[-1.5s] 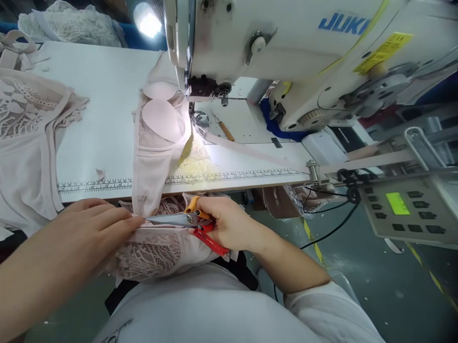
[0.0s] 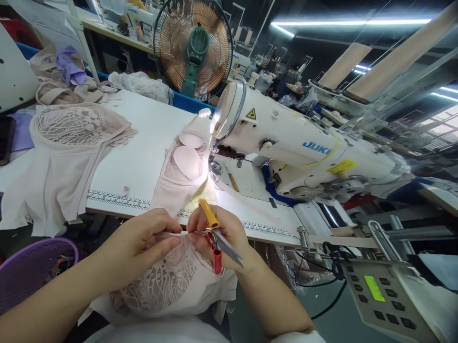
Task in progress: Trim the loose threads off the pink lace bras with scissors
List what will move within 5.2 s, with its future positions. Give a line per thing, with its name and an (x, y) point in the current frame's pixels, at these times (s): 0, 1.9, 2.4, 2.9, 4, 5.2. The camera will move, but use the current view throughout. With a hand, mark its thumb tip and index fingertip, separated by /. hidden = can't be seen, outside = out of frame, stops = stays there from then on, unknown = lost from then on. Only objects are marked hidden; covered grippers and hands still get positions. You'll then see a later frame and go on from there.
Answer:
scissors with red and yellow handles: (214, 236) (221, 199) stops
pink lace bra: (170, 281) (144, 267) (139, 266) (149, 266) (148, 268) (155, 267)
right hand: (191, 238)/(199, 237) (168, 266)/(166, 251) (169, 274)/(173, 273) (186, 265)/(186, 276) (182, 273)/(188, 285) (180, 286)/(191, 275)

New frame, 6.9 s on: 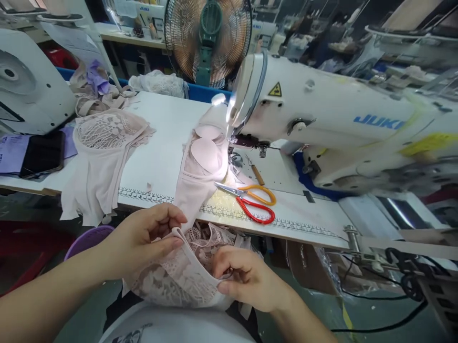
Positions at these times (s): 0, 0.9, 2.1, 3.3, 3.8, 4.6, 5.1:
scissors with red and yellow handles: (240, 193) (240, 193) (260, 211) (228, 244) (227, 242) (230, 239) (228, 232)
pink lace bra: (179, 276) (211, 288) (189, 265) (184, 269) (183, 266) (192, 266) (186, 267)
left hand: (179, 237)/(182, 229) (213, 240)/(225, 218) (206, 221)/(192, 235) (208, 227)/(196, 235) (209, 229)/(197, 235) (194, 225)/(190, 232) (188, 232)/(187, 240)
right hand: (218, 289)/(217, 288) (221, 243)/(225, 244) (270, 238)/(267, 233) (226, 290)/(249, 263) (222, 275)/(247, 264) (211, 257)/(226, 241) (222, 248)/(250, 238)

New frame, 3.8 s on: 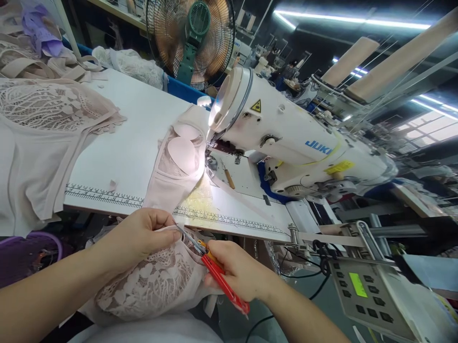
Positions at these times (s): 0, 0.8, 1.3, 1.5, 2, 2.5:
scissors with red and yellow handles: (202, 248) (211, 244) (206, 238) (205, 238) (205, 237) (206, 230)
pink lace bra: (154, 281) (167, 280) (158, 282) (157, 283) (157, 280) (162, 278)
left hand: (185, 236)/(172, 243) (171, 232)/(166, 241) (162, 241)/(162, 251) (164, 243)/(167, 252) (164, 242)/(171, 251) (162, 233)/(167, 233)
right hand: (196, 283)/(219, 268) (186, 266)/(200, 247) (197, 254)/(223, 241) (198, 253)/(223, 241) (198, 255)/(222, 243) (189, 259)/(212, 239)

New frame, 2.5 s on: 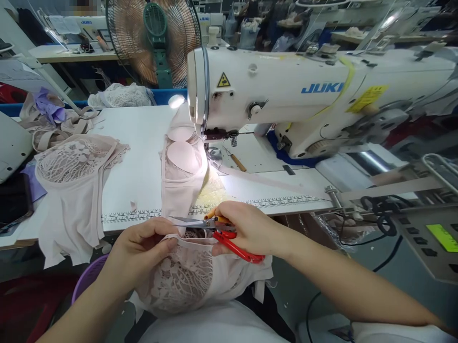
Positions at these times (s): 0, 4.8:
scissors with red and yellow handles: (213, 225) (280, 261)
pink lace bra: (186, 276) (234, 249)
left hand: (176, 237)/(179, 237) (240, 256)/(247, 258)
right hand: (211, 254)/(228, 231) (254, 265)/(264, 256)

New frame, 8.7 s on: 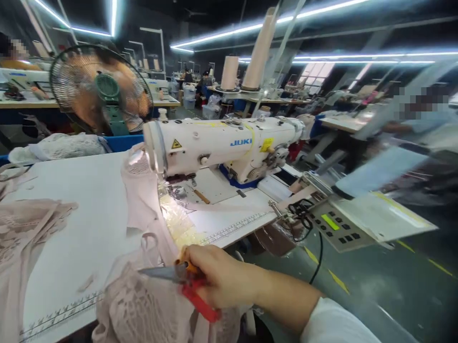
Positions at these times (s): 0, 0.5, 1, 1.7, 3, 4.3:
scissors with red and yellow handles: (185, 276) (243, 339) (168, 279) (153, 273) (136, 293) (194, 319)
pink lace bra: (143, 305) (152, 213) stops
pink lace bra: hidden hidden outside (176, 338) (180, 336) outside
right hand: (180, 298)/(185, 277) (196, 342)/(196, 327) (188, 286)/(196, 272) (174, 284)/(186, 268) (166, 292)/(172, 277) outside/(211, 337)

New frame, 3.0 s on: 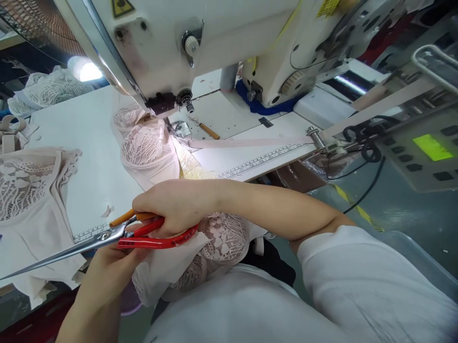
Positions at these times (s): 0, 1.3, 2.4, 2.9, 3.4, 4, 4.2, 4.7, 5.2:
scissors with red and yellow handles: (114, 235) (192, 247) (251, 181) (189, 252) (211, 251) (199, 190) (195, 188) (193, 194) (206, 221)
pink lace bra: (168, 267) (161, 280) (177, 272) (165, 277) (156, 284) (179, 287) (177, 280) (172, 277) (172, 276)
right hand: (157, 230)/(156, 220) (186, 278)/(209, 260) (241, 200)/(254, 201) (197, 261)/(202, 254) (216, 262)/(221, 258) (179, 238)/(194, 210) (176, 235)/(189, 209) (175, 228)/(192, 205) (218, 270)/(226, 229)

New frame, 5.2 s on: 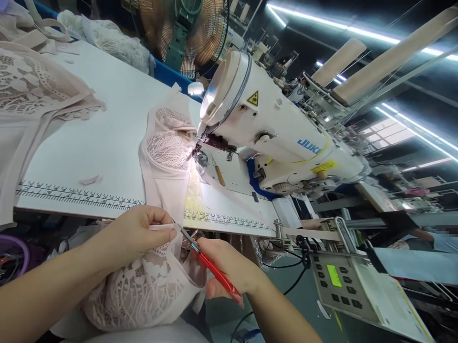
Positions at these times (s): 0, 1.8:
scissors with red and yellow handles: (196, 248) (155, 295)
pink lace bra: (143, 291) (116, 328)
left hand: (183, 240)/(170, 239) (136, 248)/(125, 251)
right hand: (203, 304)/(203, 265) (169, 292)/(173, 300)

